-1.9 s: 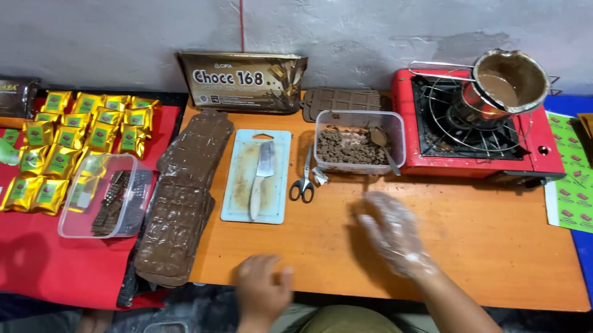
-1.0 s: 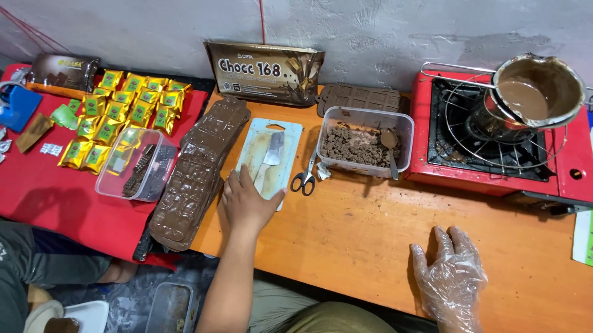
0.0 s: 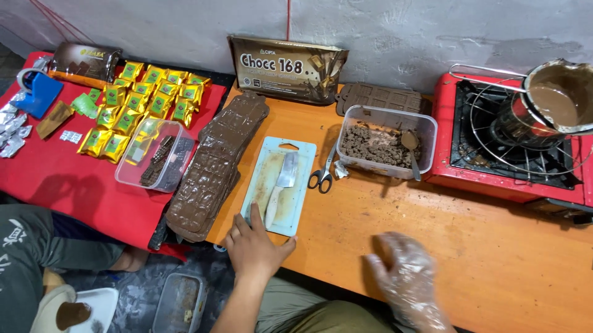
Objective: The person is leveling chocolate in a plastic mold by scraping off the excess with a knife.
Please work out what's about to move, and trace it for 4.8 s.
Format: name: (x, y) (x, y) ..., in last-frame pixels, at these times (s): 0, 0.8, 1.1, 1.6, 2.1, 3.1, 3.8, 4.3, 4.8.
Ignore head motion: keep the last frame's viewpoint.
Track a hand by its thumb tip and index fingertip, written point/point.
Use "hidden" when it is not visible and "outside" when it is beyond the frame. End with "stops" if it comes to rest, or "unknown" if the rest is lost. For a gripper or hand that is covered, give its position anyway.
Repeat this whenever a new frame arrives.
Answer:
light blue cutting board: (279, 186) (280, 193) (282, 220) (354, 258) (389, 249) (382, 241) stops
white-handled kitchen knife: (281, 187) (282, 194) (287, 216) (363, 251) (394, 240) (366, 242) (384, 233) (390, 234) (429, 226)
left hand: (296, 237)/(251, 204) (251, 204)/(245, 207) (253, 249)/(255, 264) (289, 241)/(291, 229) (327, 262)/(321, 247) (349, 268)/(334, 225) stops
right hand: (366, 254)/(376, 236) (305, 230)/(304, 214) (318, 245)/(307, 225) (407, 254)/(392, 246) (444, 233)/(450, 220) (387, 270)/(367, 236) (391, 246)/(397, 265) (403, 251)/(397, 252) (433, 248)/(430, 244)

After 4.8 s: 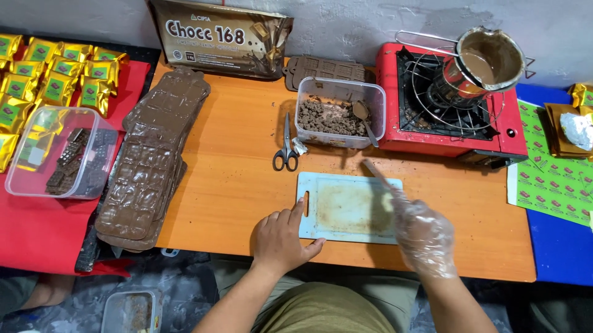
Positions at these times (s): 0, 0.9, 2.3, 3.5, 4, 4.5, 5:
white-handled kitchen knife: (391, 187) (372, 191) (376, 208) stops
right hand: (399, 206)/(396, 203) (388, 206)/(379, 194) (391, 222)/(391, 211) (385, 218)/(387, 208) (378, 219)/(382, 210) stops

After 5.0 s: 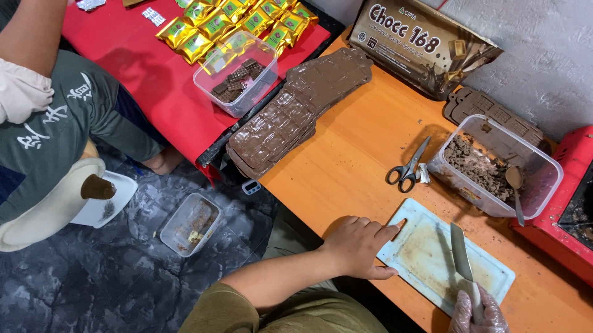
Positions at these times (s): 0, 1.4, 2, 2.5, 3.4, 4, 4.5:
white-handled kitchen knife: (468, 277) (466, 277) (498, 297) (504, 304) (527, 307) stops
left hand: (393, 274)/(397, 225) (395, 273)/(395, 227) (393, 271)/(394, 229) (394, 240)/(393, 227) (389, 226)/(384, 202) (386, 246)/(392, 220) (388, 253)/(393, 229)
right hand: (465, 289)/(470, 282) (464, 297)/(476, 287) (494, 319)/(511, 314) (502, 325)/(512, 312) outside outside outside

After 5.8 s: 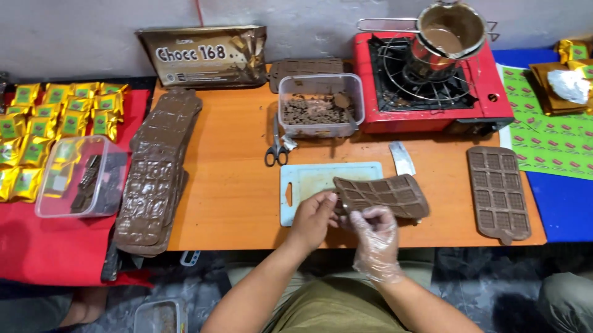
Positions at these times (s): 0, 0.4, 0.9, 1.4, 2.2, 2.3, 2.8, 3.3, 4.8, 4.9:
white-handled kitchen knife: (406, 167) (406, 167) (406, 167) (402, 178) (403, 193) (399, 195) (394, 192) (392, 194) (396, 198) (395, 200)
brown waffle-pattern chocolate mold: (380, 197) (340, 194) (338, 196) stops
left hand: (334, 196)/(341, 195) (293, 199)/(291, 202) (304, 222)/(285, 193) (306, 220)/(285, 190) (352, 225)/(341, 185) (365, 225)/(354, 189) (370, 222)/(363, 187) stops
right hand: (354, 213)/(366, 217) (336, 237)/(341, 224) (371, 219)/(379, 200) (398, 203)/(409, 195) (407, 207)/(412, 191) (405, 209)/(408, 190) (402, 206)/(404, 191) (401, 208)/(402, 191) (406, 214)/(407, 196) (406, 215)/(405, 199)

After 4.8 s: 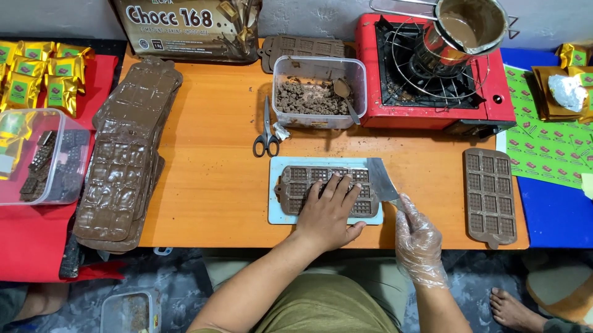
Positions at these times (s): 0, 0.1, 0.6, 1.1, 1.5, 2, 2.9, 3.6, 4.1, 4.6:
white-handled kitchen knife: (392, 199) (391, 201) (391, 202) (386, 202) (387, 200) (386, 203) (384, 199) (360, 145) (324, 112) (346, 153)
left hand: (364, 223)/(358, 185) (364, 223)/(358, 185) (361, 217)/(358, 185) (361, 217)/(357, 185) (362, 217)/(357, 185) (361, 216)/(357, 185) (361, 217)/(357, 185) (302, 180)/(291, 157) (289, 114)/(290, 111) (285, 111)/(287, 110)
right hand: (401, 216)/(404, 198) (401, 218)/(402, 201) (400, 220)/(403, 203) (392, 221)/(399, 202) (392, 221)/(401, 201) (391, 223)/(400, 204) (390, 219)/(398, 200) (367, 161)/(370, 141) (333, 133)/(317, 113) (364, 182)/(345, 158)

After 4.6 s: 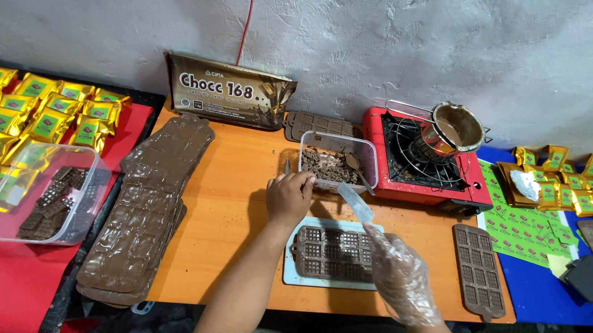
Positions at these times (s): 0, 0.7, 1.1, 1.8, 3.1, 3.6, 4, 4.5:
white-handled kitchen knife: (367, 221) (355, 195) (357, 203) (406, 275) (385, 274) (403, 274) (400, 280) (389, 285)
left hand: (313, 178)/(313, 176) (312, 185)/(314, 173) (305, 188)/(314, 172) (326, 230)/(322, 199) (360, 282)/(346, 247) (356, 283)/(346, 250) (355, 283)/(346, 250) (357, 282)/(356, 258)
right hand: (381, 249)/(367, 225) (365, 204)/(371, 201) (360, 220)/(371, 224) (420, 298)/(412, 269) (395, 290)/(390, 265) (414, 291)/(412, 269) (408, 299)/(407, 276) (398, 301)/(397, 278)

